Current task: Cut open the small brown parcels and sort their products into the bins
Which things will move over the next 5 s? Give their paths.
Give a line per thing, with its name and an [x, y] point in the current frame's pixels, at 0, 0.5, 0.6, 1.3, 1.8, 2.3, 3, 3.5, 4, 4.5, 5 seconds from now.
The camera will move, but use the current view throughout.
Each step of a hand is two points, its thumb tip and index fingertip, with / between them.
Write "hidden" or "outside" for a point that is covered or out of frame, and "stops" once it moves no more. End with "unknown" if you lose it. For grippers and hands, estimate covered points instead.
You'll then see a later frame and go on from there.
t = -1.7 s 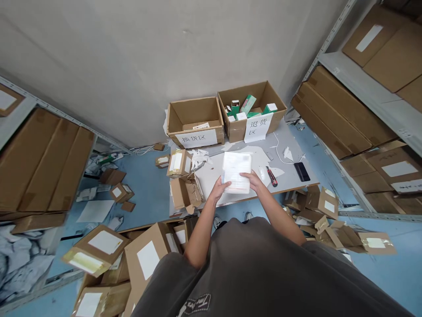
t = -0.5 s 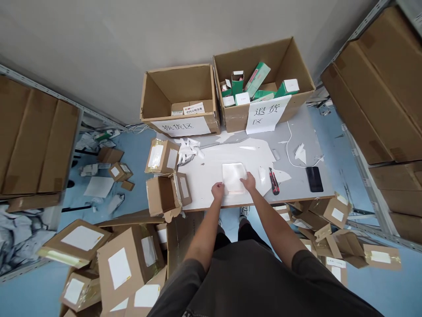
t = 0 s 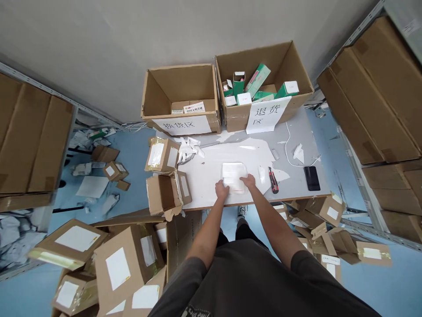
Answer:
blue, white and yellow book: [234, 176] [235, 176] [235, 176] [234, 176] [236, 175] [234, 176] [210, 163] [213, 169] [214, 168] [215, 163] [219, 169]
white foam wrapping sheet: [234, 178] [227, 178] [211, 177] [210, 184] stops
left hand: [228, 187]/[223, 180] [214, 182]/[214, 180] [202, 188]/[201, 184] [225, 187]/[224, 182] [228, 181]/[226, 178] [229, 180]/[227, 177] [183, 170]/[199, 182] [200, 186]/[202, 167] [202, 184]/[202, 168] [189, 169]/[208, 181] [206, 188]/[210, 175]
right hand: [240, 178]/[244, 175] [219, 175]/[221, 174] [203, 176]/[207, 177] [237, 182]/[243, 174] [239, 181]/[244, 177] [236, 180]/[240, 178] [215, 179]/[222, 170] unknown

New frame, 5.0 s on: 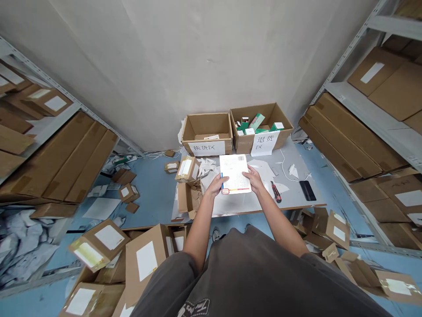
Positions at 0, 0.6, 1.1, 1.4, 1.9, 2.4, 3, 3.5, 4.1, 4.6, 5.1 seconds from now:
blue, white and yellow book: [235, 173] [231, 168] [235, 171] [230, 169] [212, 142] [202, 139] stops
white foam wrapping sheet: [223, 203] [223, 203] [223, 203] [223, 203] [223, 203] [223, 203] [223, 203] [229, 193] [230, 187] [199, 186] hidden
left hand: [231, 177]/[231, 172] [216, 164]/[228, 172] [229, 178]/[229, 169] [223, 176]/[220, 164] [201, 148]/[196, 135] [190, 128]/[183, 122] [209, 163]/[204, 154] [227, 197]/[224, 191] [227, 196]/[230, 194] [193, 209]/[190, 201] [193, 215]/[191, 203]
right hand: [242, 172]/[242, 167] [242, 171]/[244, 171] [244, 169]/[242, 164] [235, 169]/[237, 158] [212, 138]/[214, 124] [203, 121]/[204, 111] [224, 163]/[225, 154] [237, 201]/[237, 195] [238, 194]/[237, 192] [199, 199]/[197, 197] unknown

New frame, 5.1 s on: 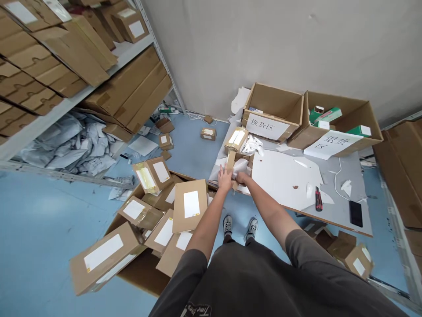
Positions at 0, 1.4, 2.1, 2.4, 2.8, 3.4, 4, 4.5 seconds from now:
white foam wrapping sheet: hidden [348, 205] outside hidden hidden hidden hidden hidden
open small cardboard box: [236, 169] [349, 206] outside [389, 309] stops
taped brown parcel with white labels: [191, 205] [191, 205] [191, 205] [191, 205] [191, 205] [196, 206] [197, 190] [266, 163]
left hand: [232, 182]/[232, 171] [327, 214]/[327, 212] outside [385, 238]/[391, 224] [270, 215]/[263, 200] [192, 233]/[183, 218] [191, 219]/[184, 206] [256, 185]/[254, 172]

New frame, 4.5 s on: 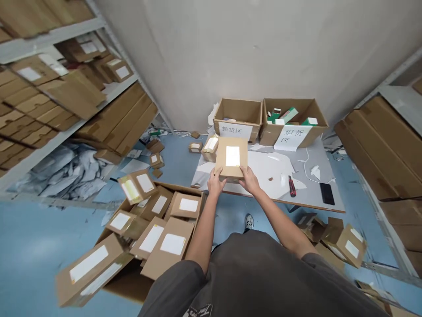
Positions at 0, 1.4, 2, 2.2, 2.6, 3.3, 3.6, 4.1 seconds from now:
taped brown parcel with white labels: [232, 158] [246, 165] [244, 164] [244, 164] [244, 164] [250, 165] [246, 166] [246, 166]
left hand: [225, 179]/[221, 168] [238, 183]/[234, 175] [239, 180]/[239, 170] [238, 180]/[238, 170] [238, 181]/[238, 170] [244, 181]/[237, 169] [238, 183]/[233, 171] [240, 183]/[239, 170]
right hand: [240, 180]/[239, 165] [243, 185]/[241, 175] [249, 182]/[250, 172] [249, 182]/[249, 172] [249, 182]/[249, 172] [247, 179]/[244, 172] [242, 182]/[238, 173] [252, 182]/[253, 171]

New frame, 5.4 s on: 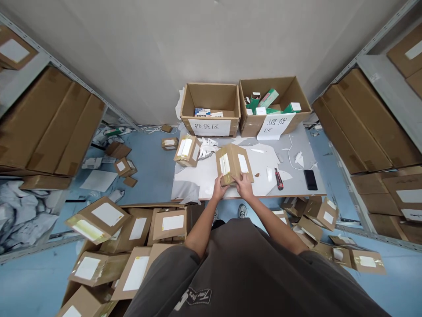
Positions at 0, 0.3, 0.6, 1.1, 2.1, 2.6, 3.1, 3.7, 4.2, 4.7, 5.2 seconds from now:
taped brown parcel with white labels: [234, 165] [231, 165] [229, 167] [236, 165] [230, 167] [230, 166] [231, 168] [229, 169] [226, 179] stops
red and black utility knife: [278, 179] [278, 179] [278, 179] [278, 179] [278, 179] [277, 176] [268, 169] [253, 159] [222, 165] [218, 169] [218, 169]
left hand: [229, 185]/[223, 173] [225, 187]/[218, 175] [225, 189]/[222, 176] [230, 187]/[222, 174] [228, 187]/[228, 176] [228, 186]/[226, 176] [228, 183]/[225, 175] [220, 162]/[216, 153] [215, 177]/[206, 174] [225, 182]/[210, 172] [223, 181]/[211, 172]
right hand: [238, 183]/[232, 175] [234, 189]/[226, 178] [239, 187]/[238, 174] [236, 184]/[231, 174] [254, 184]/[256, 171] [278, 180]/[281, 174] unknown

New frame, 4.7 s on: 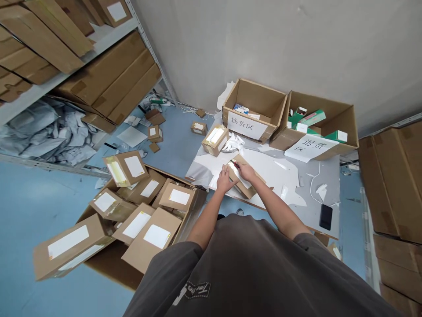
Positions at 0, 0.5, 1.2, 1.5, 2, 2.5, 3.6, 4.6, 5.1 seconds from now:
red and black utility knife: [237, 166] [236, 166] [252, 184] [260, 193] [261, 196] [271, 202] [269, 199] [267, 203] [278, 202]
left hand: [238, 180]/[228, 166] [237, 179]/[228, 166] [237, 179]/[226, 165] [237, 179]/[226, 165] [237, 180]/[228, 166] [245, 197]/[254, 189] [249, 199]/[255, 186] [248, 198]/[255, 186] [252, 185]/[257, 178]

